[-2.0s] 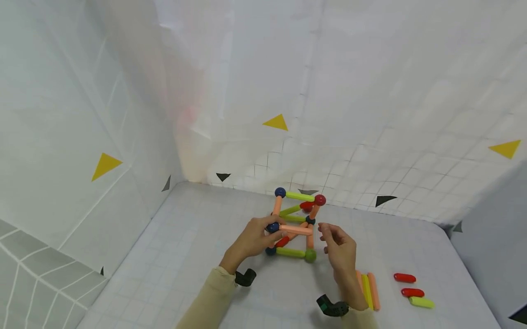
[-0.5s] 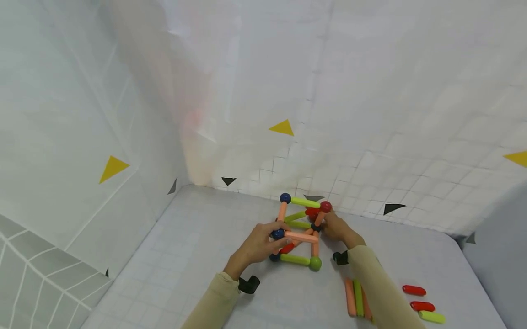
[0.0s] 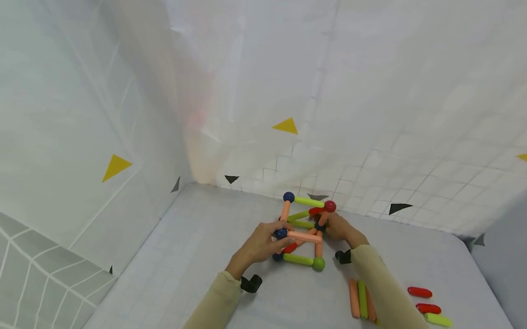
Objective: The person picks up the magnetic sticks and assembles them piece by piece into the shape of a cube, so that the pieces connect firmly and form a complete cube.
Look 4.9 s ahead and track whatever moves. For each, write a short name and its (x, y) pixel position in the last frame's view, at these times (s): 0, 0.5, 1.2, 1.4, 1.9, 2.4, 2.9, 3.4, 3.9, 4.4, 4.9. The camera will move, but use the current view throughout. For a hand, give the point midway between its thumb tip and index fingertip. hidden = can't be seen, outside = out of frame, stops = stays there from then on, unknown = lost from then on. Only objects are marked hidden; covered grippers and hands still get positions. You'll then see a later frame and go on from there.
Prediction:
red magnetic ball: (318, 217) (325, 223) (337, 236) (333, 236) (328, 239) stops
long orange magnetic stick: (355, 299) (355, 299) (355, 299) (355, 299) (355, 299) (355, 299) (354, 300) (352, 298) (340, 268) (327, 258) (324, 256)
right hand: (324, 225) (333, 219) (341, 233) (337, 234) (333, 237) (336, 244) (355, 286) (352, 290) (342, 255) (333, 248) (328, 247)

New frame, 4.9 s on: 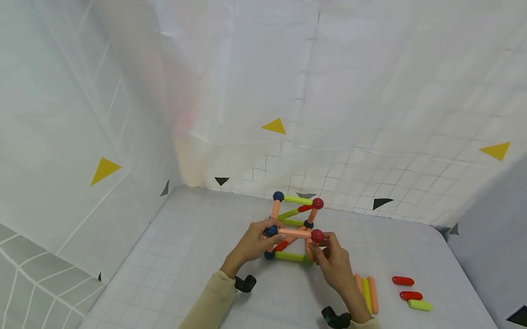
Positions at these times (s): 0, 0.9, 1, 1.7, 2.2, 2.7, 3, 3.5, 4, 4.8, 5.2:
long orange magnetic stick: (373, 294) (373, 294) (373, 294) (373, 295) (372, 293) (369, 279) (366, 271) (368, 286) stops
short red magnetic stick: (403, 281) (403, 281) (403, 281) (403, 281) (403, 281) (403, 281) (403, 281) (399, 278) (396, 277) (319, 261) (280, 249)
left hand: (291, 234) (291, 234) (291, 235) (291, 234) (291, 234) (288, 230) (287, 230) (287, 231) (286, 230) (282, 229) (281, 229)
right hand: (317, 242) (323, 249) (333, 251) (374, 282) (372, 281) (370, 267) (364, 263) (382, 269) (403, 283) (325, 261) (290, 251)

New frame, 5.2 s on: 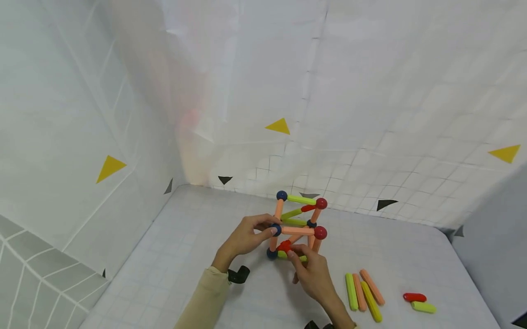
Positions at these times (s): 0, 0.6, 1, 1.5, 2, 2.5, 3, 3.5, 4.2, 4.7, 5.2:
long lime green magnetic stick: (352, 292) (352, 292) (351, 291) (351, 291) (333, 282) (295, 259) (296, 262) (300, 258) (300, 252) stops
right hand: (293, 250) (287, 244) (316, 256) (356, 291) (339, 286) (298, 262) (300, 265) (301, 257) (301, 249) (318, 249) (314, 253)

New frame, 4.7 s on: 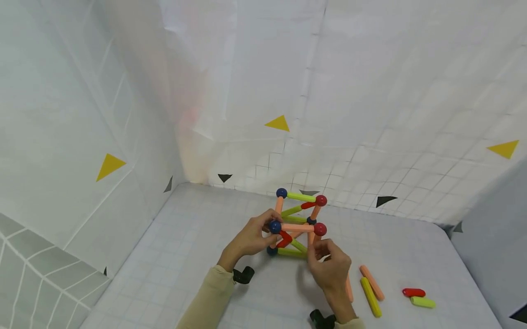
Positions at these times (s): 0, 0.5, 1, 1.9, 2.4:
red magnetic ball: (320, 229) (320, 229) (320, 229) (320, 229) (316, 240)
long orange magnetic stick: (316, 241) (316, 241) (316, 241) (316, 241) (311, 253)
left hand: (288, 232) (287, 231) (287, 231) (274, 254) (279, 236)
right hand: (318, 246) (314, 250) (315, 253) (315, 253) (312, 261)

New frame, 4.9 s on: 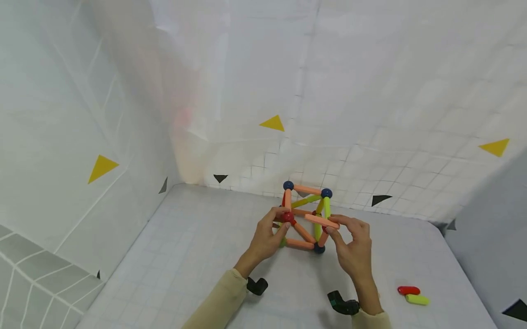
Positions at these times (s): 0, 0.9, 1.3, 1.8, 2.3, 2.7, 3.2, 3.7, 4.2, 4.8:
long orange magnetic stick: (322, 221) (308, 222) stops
short red magnetic stick: (408, 291) (408, 291) (408, 291) (408, 291) (408, 291) (408, 287) (381, 267) (326, 252) (298, 236) (295, 229)
right hand: (335, 224) (320, 223) (330, 223) (380, 240) (416, 275) (411, 291) (385, 269) (333, 254) (306, 238) (303, 230)

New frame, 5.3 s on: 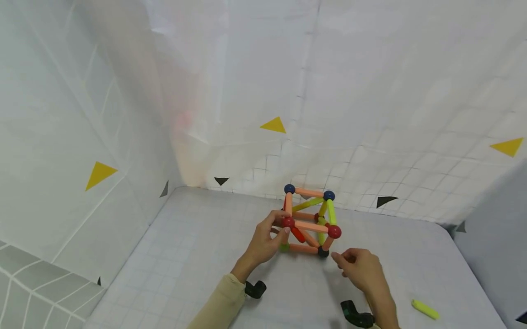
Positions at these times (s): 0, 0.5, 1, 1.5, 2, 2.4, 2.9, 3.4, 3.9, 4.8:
long orange magnetic stick: (373, 285) (372, 284) (350, 275) (314, 254) (313, 253) (312, 253) (311, 254) (314, 266) (322, 264) (319, 255)
right hand: (342, 260) (375, 284) (348, 268) (313, 247) (312, 247) (312, 249) (311, 251) (320, 259) (324, 264) (323, 255)

